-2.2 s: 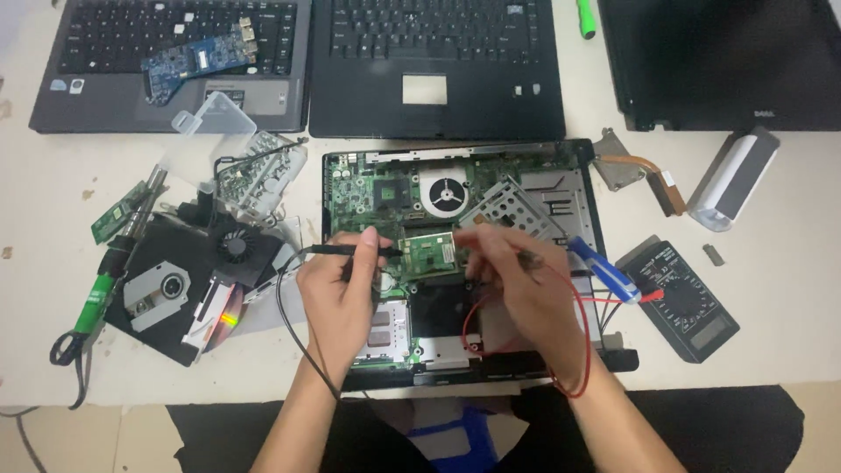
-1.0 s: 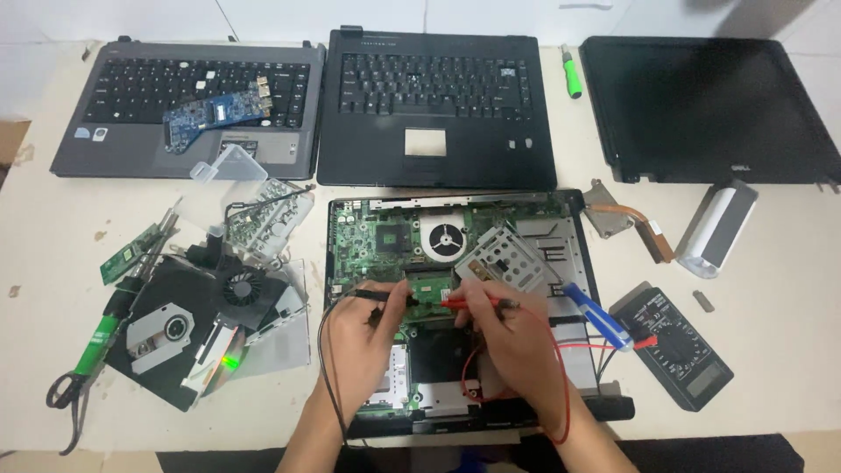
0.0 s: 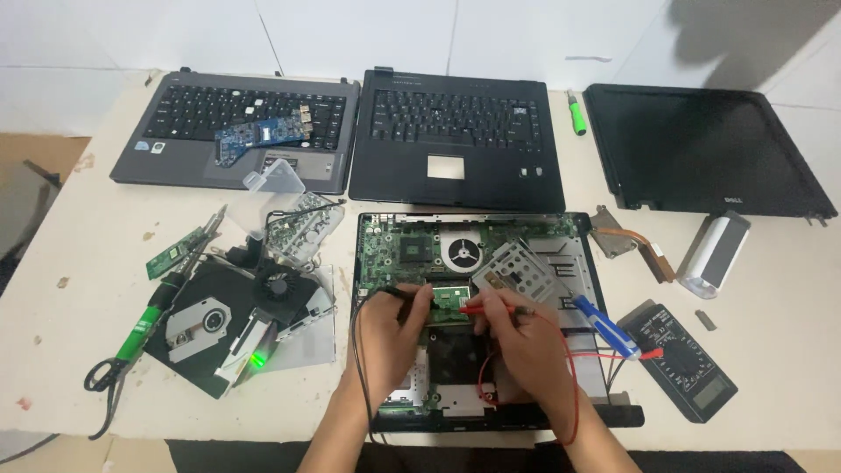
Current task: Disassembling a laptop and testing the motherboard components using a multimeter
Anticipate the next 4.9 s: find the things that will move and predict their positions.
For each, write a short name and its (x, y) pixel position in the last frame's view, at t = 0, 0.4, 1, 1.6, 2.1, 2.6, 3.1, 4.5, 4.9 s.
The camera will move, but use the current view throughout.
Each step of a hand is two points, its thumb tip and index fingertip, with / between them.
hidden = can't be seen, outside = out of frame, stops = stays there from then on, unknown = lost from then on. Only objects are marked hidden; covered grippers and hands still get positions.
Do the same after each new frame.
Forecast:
black multimeter probe: (403, 294) (405, 296) (405, 297) (408, 297) (406, 299) (405, 298) (407, 294) (407, 315) (405, 317)
red multimeter probe: (493, 310) (492, 309) (494, 312) (498, 305) (496, 310) (496, 311) (498, 308) (500, 327) (500, 334)
left hand: (428, 290)/(421, 327) (430, 287)/(429, 324) (428, 294)/(422, 319) (433, 292)/(437, 299) (429, 293)/(429, 322) (427, 291)/(432, 300) (431, 289)/(437, 297) (430, 306)/(434, 323) (430, 306)/(435, 318)
right hand: (486, 292)/(465, 313) (485, 292)/(464, 313) (485, 295)/(467, 316) (482, 289)/(470, 306) (488, 290)/(467, 312) (484, 290)/(468, 307) (483, 289)/(469, 306) (483, 326)/(474, 314) (483, 336)/(476, 315)

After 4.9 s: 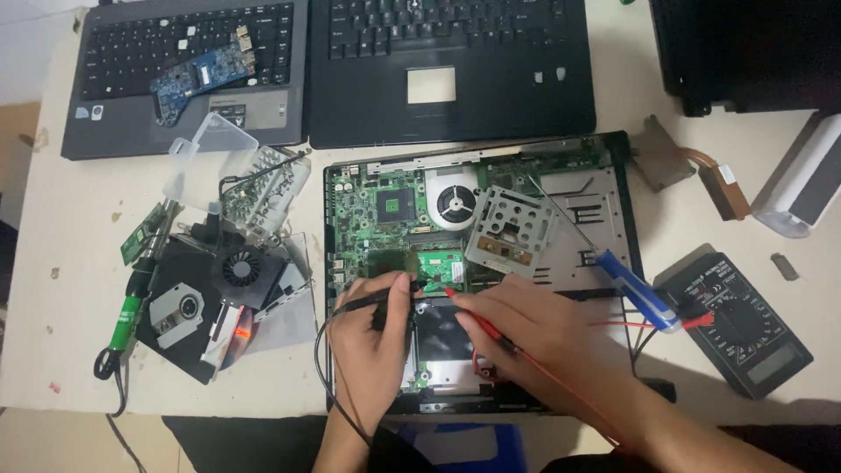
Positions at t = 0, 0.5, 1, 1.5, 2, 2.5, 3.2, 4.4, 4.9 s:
red multimeter probe: (481, 322) (504, 323) (504, 314) (493, 315) (473, 309) stops
left hand: (402, 285)/(417, 291) (404, 284)/(417, 299) (403, 281)/(420, 292) (396, 279)/(410, 298) (395, 278)/(409, 286) (397, 279)/(410, 273) (380, 278)/(394, 275) (383, 281)/(399, 288) (391, 281)/(409, 292)
right hand: (461, 324)/(451, 300) (487, 324)/(474, 293) (488, 311)/(475, 282) (477, 319)/(466, 283) (462, 314)/(443, 271) (465, 310)/(446, 276) (461, 311)/(442, 280) stops

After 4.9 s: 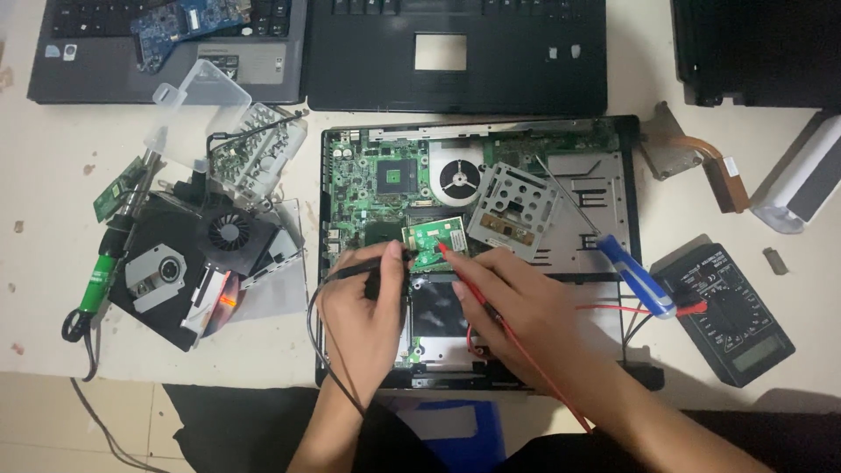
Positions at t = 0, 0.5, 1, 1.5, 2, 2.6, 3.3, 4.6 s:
red multimeter probe: (472, 286) (473, 289) (472, 287) (469, 288) (470, 285) (471, 286) (470, 290) (512, 289)
left hand: (392, 251)/(408, 265) (393, 253)/(411, 267) (392, 250)/(407, 268) (386, 254)/(398, 260) (386, 253)/(395, 250) (376, 251)/(388, 248) (396, 250)/(406, 252) (388, 251)/(405, 274)
right hand: (459, 287)/(444, 250) (459, 289)/(443, 254) (455, 286)/(437, 254) (453, 288)/(437, 249) (456, 290)/(440, 247) (456, 288)/(440, 247) (448, 291)/(435, 257) (495, 268)/(472, 256)

